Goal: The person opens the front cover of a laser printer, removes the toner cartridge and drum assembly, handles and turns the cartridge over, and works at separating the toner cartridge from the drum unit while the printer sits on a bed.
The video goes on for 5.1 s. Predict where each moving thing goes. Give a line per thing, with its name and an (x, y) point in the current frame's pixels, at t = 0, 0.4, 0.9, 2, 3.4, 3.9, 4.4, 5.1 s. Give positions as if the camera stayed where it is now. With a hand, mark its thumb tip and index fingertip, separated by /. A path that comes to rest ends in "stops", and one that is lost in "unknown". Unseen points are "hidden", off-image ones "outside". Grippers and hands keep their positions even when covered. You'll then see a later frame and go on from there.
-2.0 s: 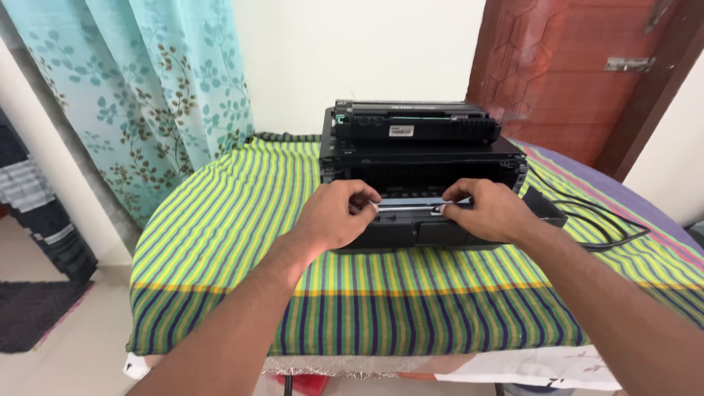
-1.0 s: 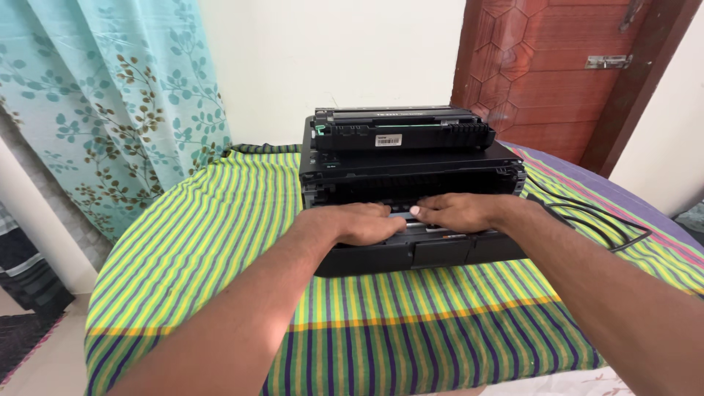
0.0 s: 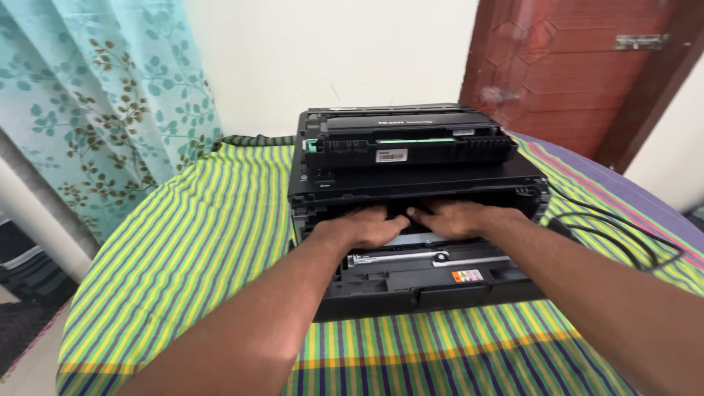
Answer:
left hand: (406, 222)/(385, 203) (407, 206)/(390, 186) (393, 205)/(382, 198) (396, 210)/(381, 203) (389, 247)/(366, 230) (390, 259)/(373, 234) (399, 258)/(384, 232) (410, 260)/(376, 228)
right hand: (411, 212)/(417, 203) (412, 198)/(415, 190) (415, 216)/(420, 206) (406, 207)/(413, 201) (445, 230)/(474, 212) (442, 245)/(455, 223) (440, 245)/(446, 223) (422, 242)/(416, 220)

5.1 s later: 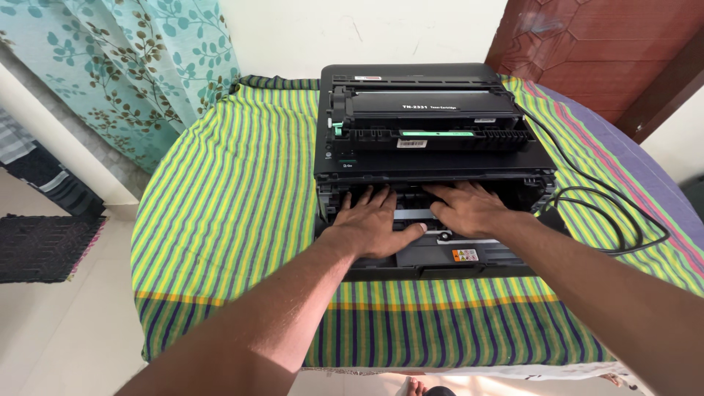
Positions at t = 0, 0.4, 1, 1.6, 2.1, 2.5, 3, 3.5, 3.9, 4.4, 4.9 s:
left hand: (421, 228)/(392, 191) (422, 229)/(394, 190) (423, 228)/(394, 191) (421, 222)/(394, 188) (427, 210)/(404, 182) (424, 210)/(403, 181) (423, 213)/(403, 184) (420, 221)/(399, 182) (407, 217)/(378, 185) (392, 207)/(356, 190) (383, 246)/(357, 217)
right hand: (434, 208)/(430, 184) (437, 208)/(440, 178) (436, 206)/(438, 178) (441, 209)/(446, 181) (440, 209)/(446, 184) (440, 210)/(445, 184) (441, 212)/(446, 185) (436, 209)/(442, 183) (443, 216)/(462, 186) (450, 215)/(466, 189) (459, 224)/(472, 198)

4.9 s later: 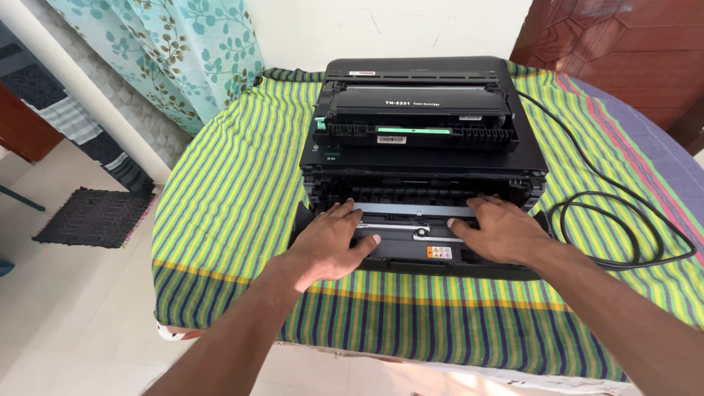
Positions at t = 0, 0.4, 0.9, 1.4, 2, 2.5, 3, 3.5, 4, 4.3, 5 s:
left hand: (373, 239)/(354, 209) (368, 243)/(355, 215) (339, 244)/(339, 230) (377, 227)/(352, 220) (397, 206)/(372, 191) (400, 201)/(369, 178) (399, 210)/(367, 190) (388, 231)/(364, 201) (383, 235)/(362, 204) (378, 240)/(362, 208) (374, 253)/(363, 213)
right hand: (455, 223)/(476, 198) (467, 245)/(480, 211) (482, 245)/(491, 214) (495, 240)/(501, 214) (500, 263)/(512, 240) (500, 266)/(511, 238) (493, 241)/(506, 215) (475, 208)/(502, 187) (459, 200)/(481, 182) (464, 205)/(487, 183) (481, 239)/(503, 210)

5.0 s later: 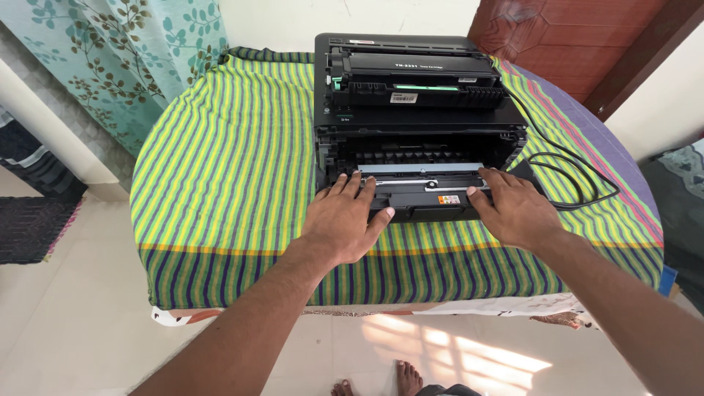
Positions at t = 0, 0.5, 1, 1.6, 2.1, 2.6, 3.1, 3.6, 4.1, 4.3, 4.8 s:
black printer front cover: (432, 204) (432, 204) (432, 204) (432, 204) (432, 204) (429, 201) (424, 200) (421, 198) (417, 177) (416, 173) (419, 185)
left hand: (386, 211)/(367, 178) (384, 216)/(367, 181) (381, 214)/(362, 183) (370, 237)/(358, 187) (400, 244)/(382, 199) (343, 210)/(301, 184) (331, 215)/(280, 196) (321, 206)/(283, 187) (322, 164)/(288, 154) (319, 160)/(288, 152) (322, 180)/(292, 166)
right hand: (475, 191)/(486, 168) (479, 201)/(491, 174) (478, 205)/(490, 177) (480, 232)/(489, 189) (489, 225)/(490, 195) (502, 210)/(524, 174) (501, 209)/(523, 174) (508, 200)/(522, 172) (513, 162)/(512, 158) (515, 155)/(510, 161) (515, 175)/(516, 159)

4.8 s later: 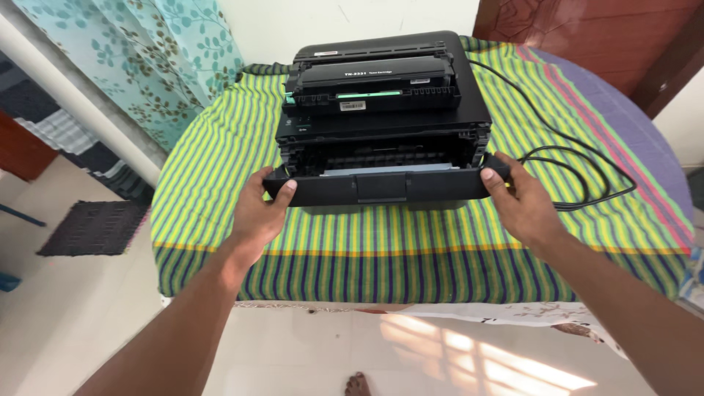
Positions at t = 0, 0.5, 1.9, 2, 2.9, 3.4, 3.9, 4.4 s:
black printer front cover: (384, 188) (387, 202) (383, 165) (383, 167) (389, 205) (385, 177) (384, 161) (383, 175)
left hand: (294, 186)/(272, 174) (296, 215)/(269, 187) (292, 160)/(288, 159) (293, 164)/(285, 159) (295, 223)/(272, 191) (289, 175)/(274, 163) (290, 148)/(288, 156) (288, 174)/(274, 161)
right hand: (487, 175)/(499, 157) (485, 204)/(502, 171) (490, 142)/(494, 153) (490, 148)/(491, 159) (490, 215)/(501, 181) (496, 163)/(501, 156) (491, 133)/(496, 131) (496, 160)/(503, 147)

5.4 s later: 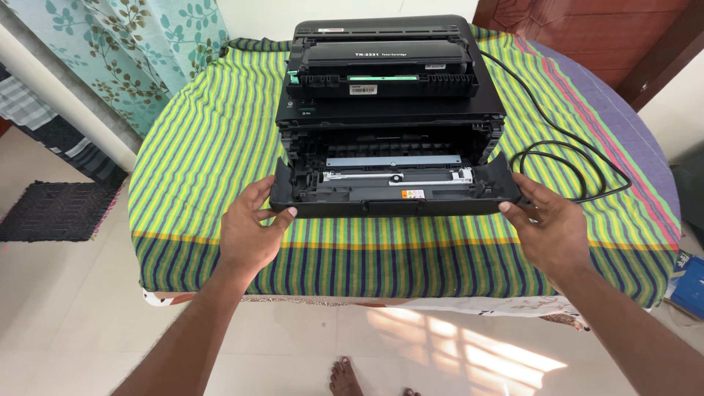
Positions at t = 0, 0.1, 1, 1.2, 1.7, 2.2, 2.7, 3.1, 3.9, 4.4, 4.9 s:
left hand: (293, 212)/(272, 178) (294, 212)/(272, 178) (326, 182)/(324, 176) (322, 188)/(324, 184) (329, 189)/(327, 185) (340, 186)/(334, 183) (359, 179)/(348, 179) (371, 177)/(351, 180) (357, 177)/(343, 169) (335, 177)/(329, 167) (328, 184)/(326, 169)
right hand: (502, 208)/(514, 176) (501, 208)/(514, 176) (475, 177)/(479, 170) (475, 182)/(475, 175) (475, 185)/(475, 175) (464, 187)/(465, 178) (439, 187)/(446, 180) (433, 187)/(446, 181) (443, 185)/(456, 180) (462, 183)/(480, 169) (467, 184)/(497, 163)

